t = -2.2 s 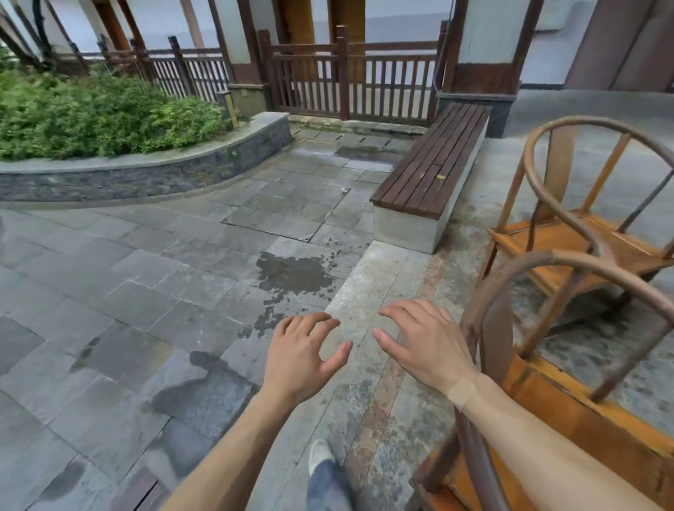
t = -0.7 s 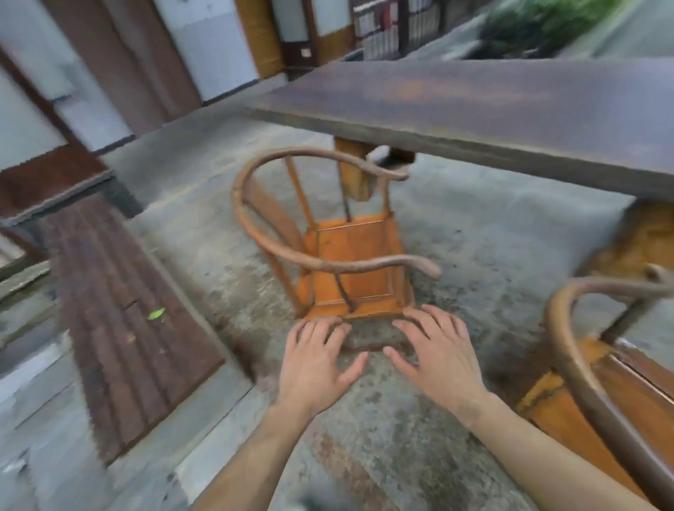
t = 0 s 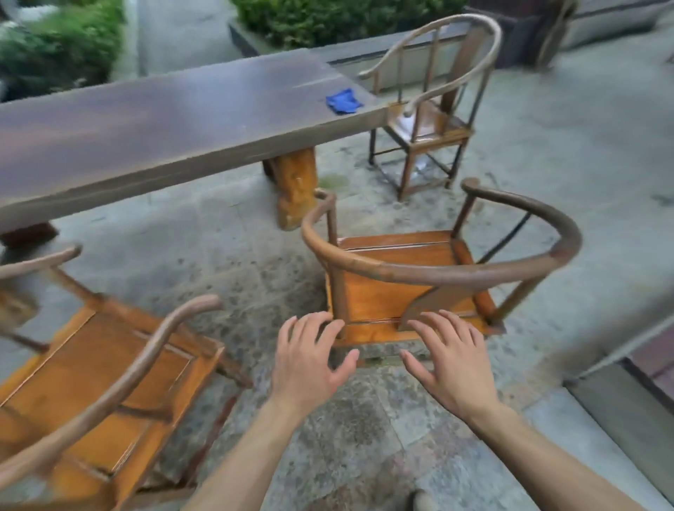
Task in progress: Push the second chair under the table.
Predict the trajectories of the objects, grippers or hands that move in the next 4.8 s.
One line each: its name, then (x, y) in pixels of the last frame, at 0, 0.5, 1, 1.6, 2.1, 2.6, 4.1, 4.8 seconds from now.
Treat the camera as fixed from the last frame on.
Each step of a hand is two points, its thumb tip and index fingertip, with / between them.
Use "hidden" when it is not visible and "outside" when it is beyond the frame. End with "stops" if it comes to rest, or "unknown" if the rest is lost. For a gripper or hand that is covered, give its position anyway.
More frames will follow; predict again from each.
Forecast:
wooden horseshoe-back armchair: (416, 274) (416, 274) (416, 274) (416, 274) (416, 274) (409, 282) (415, 270) (403, 254)
left hand: (349, 349)/(336, 326) (444, 353)/(425, 332) (408, 349)/(397, 329) (383, 340)/(376, 324) (388, 339)/(380, 322) (387, 325)/(379, 309) (401, 306)/(387, 290) (391, 287)/(373, 274)
right hand: (406, 349)/(415, 327) (562, 352)/(567, 322) (514, 334)/(530, 313) (487, 337)/(499, 319) (486, 330)/(497, 313) (485, 316)/(495, 305) (479, 288)/(487, 273) (459, 260)/(464, 245)

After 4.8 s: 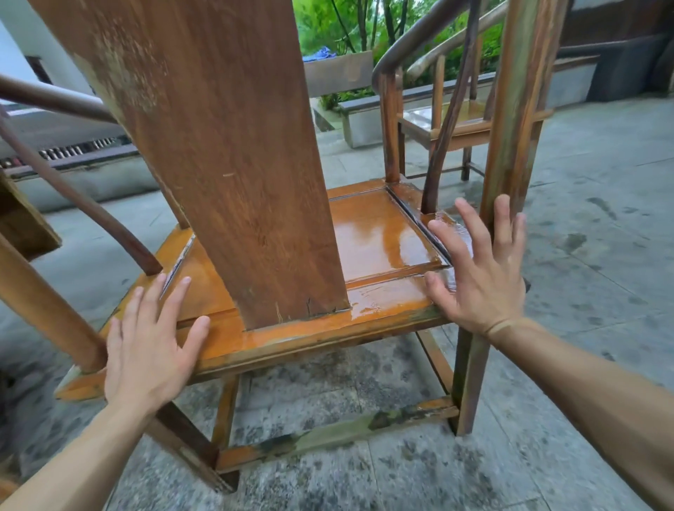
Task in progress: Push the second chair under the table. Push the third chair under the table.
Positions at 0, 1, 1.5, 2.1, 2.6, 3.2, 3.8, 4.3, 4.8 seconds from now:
wooden horseshoe-back armchair: (290, 248) (286, 231) (332, 236) stops
left hand: (200, 315)/(182, 281) (188, 310)/(170, 269) unknown
right hand: (430, 267)/(437, 217) (377, 281)/(388, 220) unknown

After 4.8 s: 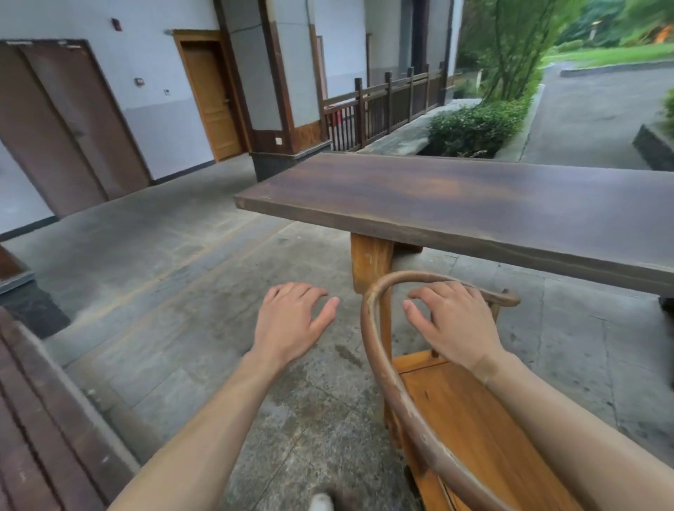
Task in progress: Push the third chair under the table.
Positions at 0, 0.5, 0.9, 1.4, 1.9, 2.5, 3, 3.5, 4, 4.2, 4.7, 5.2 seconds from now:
wooden horseshoe-back armchair: (469, 416) (469, 416) (469, 416) (469, 416) (469, 416) (469, 416) (469, 416) (471, 425) (475, 429) (481, 431) (505, 427) (525, 422)
left hand: (333, 299)/(324, 297) (337, 245)/(339, 248) (362, 256)/(369, 262) (356, 294)/(373, 294) (353, 349)/(366, 346) (374, 394)/(383, 388) (396, 412)/(407, 398) (407, 412)/(417, 400) (409, 411)/(420, 400) (414, 415)/(426, 403) (438, 420)/(451, 405) (461, 425)/(470, 405)
right hand: (409, 302)/(411, 300) (382, 249)/(398, 254) (400, 273)/(419, 282) (395, 347)/(415, 355) (384, 405)/(392, 419) (401, 475)/(415, 479) (431, 484)/(448, 489) (439, 492)/(458, 500) (441, 495)/(460, 503) (451, 499)/(471, 504) (496, 499)/(520, 503) (529, 498)/(555, 499)

